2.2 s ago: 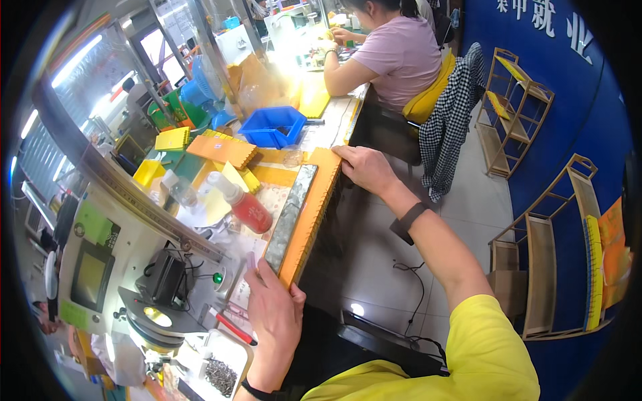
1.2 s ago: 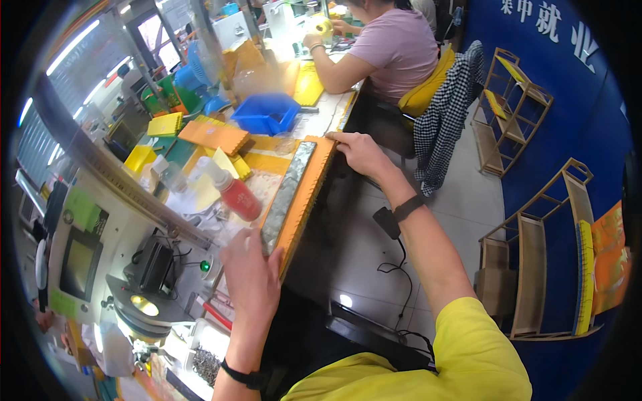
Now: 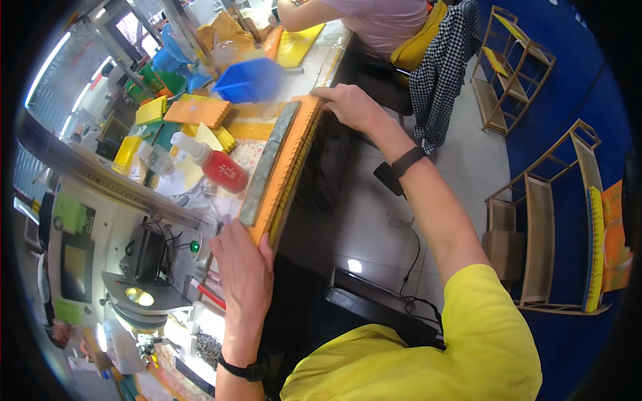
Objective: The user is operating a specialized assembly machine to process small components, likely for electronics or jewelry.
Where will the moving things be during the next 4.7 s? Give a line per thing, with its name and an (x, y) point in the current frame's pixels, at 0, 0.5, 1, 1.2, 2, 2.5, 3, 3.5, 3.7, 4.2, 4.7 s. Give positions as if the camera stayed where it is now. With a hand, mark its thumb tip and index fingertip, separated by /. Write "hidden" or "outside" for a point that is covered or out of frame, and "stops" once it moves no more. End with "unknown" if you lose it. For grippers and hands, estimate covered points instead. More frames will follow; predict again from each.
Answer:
stack of orange and yellow notched sheets: (285, 165) (284, 164) (283, 165) (285, 163) (288, 170) (290, 169) (289, 172) (277, 192) (286, 181) (287, 173) (290, 169)
left hand: (263, 239)/(239, 219) (261, 238)/(239, 216) (257, 237)/(236, 219) (262, 238)/(241, 221) (271, 251)/(246, 222) (274, 249)/(246, 220) (273, 247)/(245, 228) (271, 254)/(239, 234) (274, 250)/(242, 231) (272, 246)/(237, 227) (274, 247)/(242, 232)
right hand: (325, 107)/(314, 91) (325, 105)/(315, 90) (325, 105)/(312, 87) (325, 104)/(312, 87) (325, 108)/(315, 96) (327, 105)/(316, 95) (328, 110)/(316, 96) (281, 179)/(265, 165) (287, 170)/(269, 155) (309, 110)/(293, 96) (327, 111)/(317, 102)

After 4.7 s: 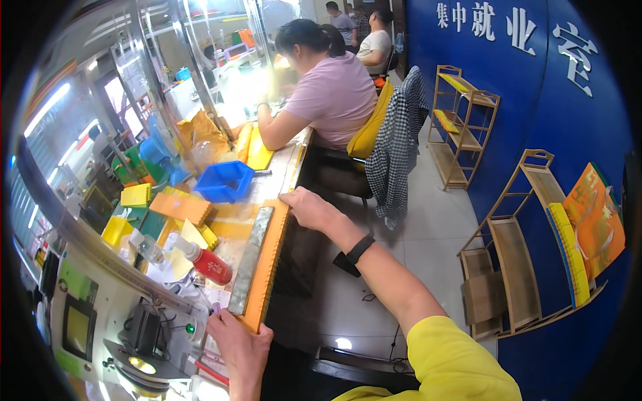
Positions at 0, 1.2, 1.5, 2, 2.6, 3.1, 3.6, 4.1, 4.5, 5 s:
left hand: (260, 329)/(231, 317) (267, 332)/(234, 316) (250, 338)/(234, 314) (250, 338)/(231, 313) (279, 384)/(274, 371) (277, 379)/(277, 366) (273, 379)/(277, 366) stops
right hand: (294, 209)/(285, 201) (297, 208)/(286, 200) (296, 207)/(286, 200) (298, 205)/(288, 196) (303, 113)/(308, 102) (306, 113)/(309, 98) (306, 111)/(305, 96) (302, 130)/(294, 116) (297, 215)/(289, 212) (314, 112)/(331, 62)

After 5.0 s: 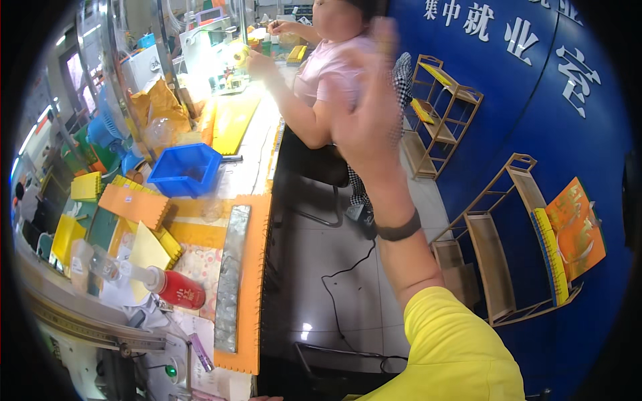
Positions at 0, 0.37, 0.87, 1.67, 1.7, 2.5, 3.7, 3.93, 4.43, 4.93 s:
right hand: (324, 88)/(370, 26) (279, 194)/(262, 175) (295, 166)/(297, 118) (307, 227)/(307, 180) (306, 233)/(305, 189) (285, 376)/(269, 366) outside outside outside outside

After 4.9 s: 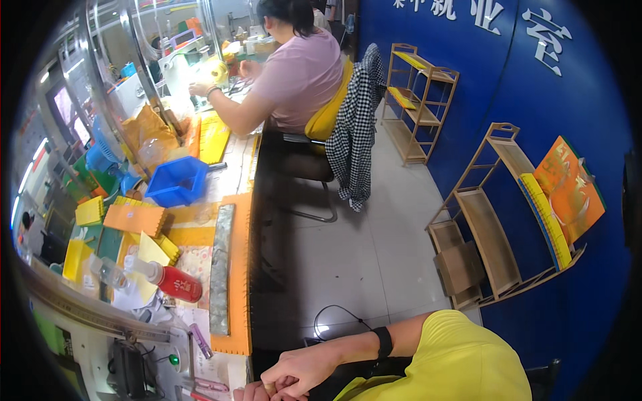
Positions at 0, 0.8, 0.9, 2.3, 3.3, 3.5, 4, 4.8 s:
right hand: (285, 397)/(284, 398) (281, 394)/(283, 393) (281, 393)/(283, 392) (266, 287)/(251, 275) (274, 354)/(271, 347) (280, 395)/(273, 385) (282, 395)/(265, 385) (288, 292)/(275, 271)

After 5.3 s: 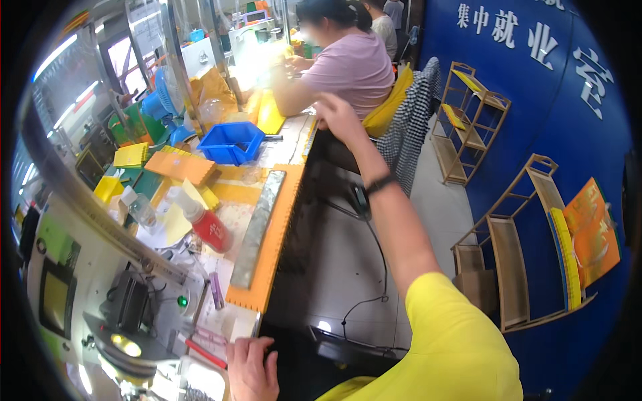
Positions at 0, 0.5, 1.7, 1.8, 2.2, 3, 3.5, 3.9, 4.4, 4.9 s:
left hand: (271, 354)/(273, 341) (289, 379)/(287, 359) (272, 369)/(284, 352) (272, 367)/(283, 351) (273, 362)/(282, 348) (261, 353)/(262, 314) (261, 358)/(261, 316) (259, 351)/(253, 322) (263, 360)/(260, 360) (262, 357)/(260, 361)
right hand: (318, 105)/(316, 101) (309, 78)/(317, 64) (321, 221)/(314, 218) (318, 234)/(312, 231) (319, 246)/(311, 243) (280, 289)/(282, 283) (280, 291)/(279, 283) (288, 309)/(288, 299) (273, 355)/(272, 349) (282, 300)/(270, 248)

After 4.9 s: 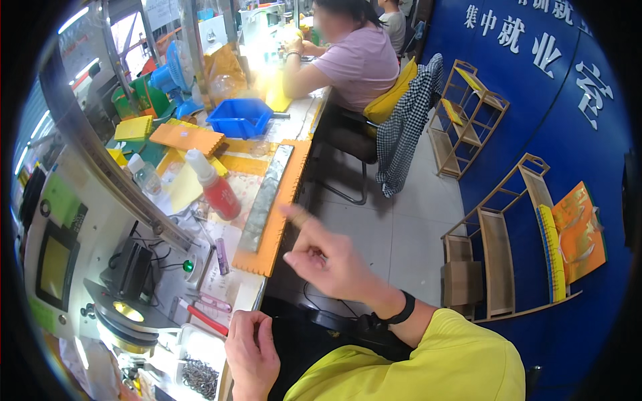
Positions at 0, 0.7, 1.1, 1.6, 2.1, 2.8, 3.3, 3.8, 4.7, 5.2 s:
pen: hidden hidden hidden hidden hidden hidden (335, 115) (301, 77) (294, 92) (296, 91)
left hand: (267, 319)/(264, 322) (268, 321)/(266, 322) (273, 322)/(272, 322) (280, 327)/(280, 326) (286, 332)/(281, 328) (286, 330)/(283, 329) (280, 335)/(279, 335) (284, 352)/(279, 344) stops
right hand: (293, 257)/(287, 205) (281, 317)/(270, 308) (322, 132)/(327, 68) (321, 162)/(320, 142) (255, 219)/(254, 214) (203, 227)/(200, 218) (328, 114)/(315, 114) (292, 74)/(295, 83) (285, 96)/(287, 98) (288, 94)/(289, 97)

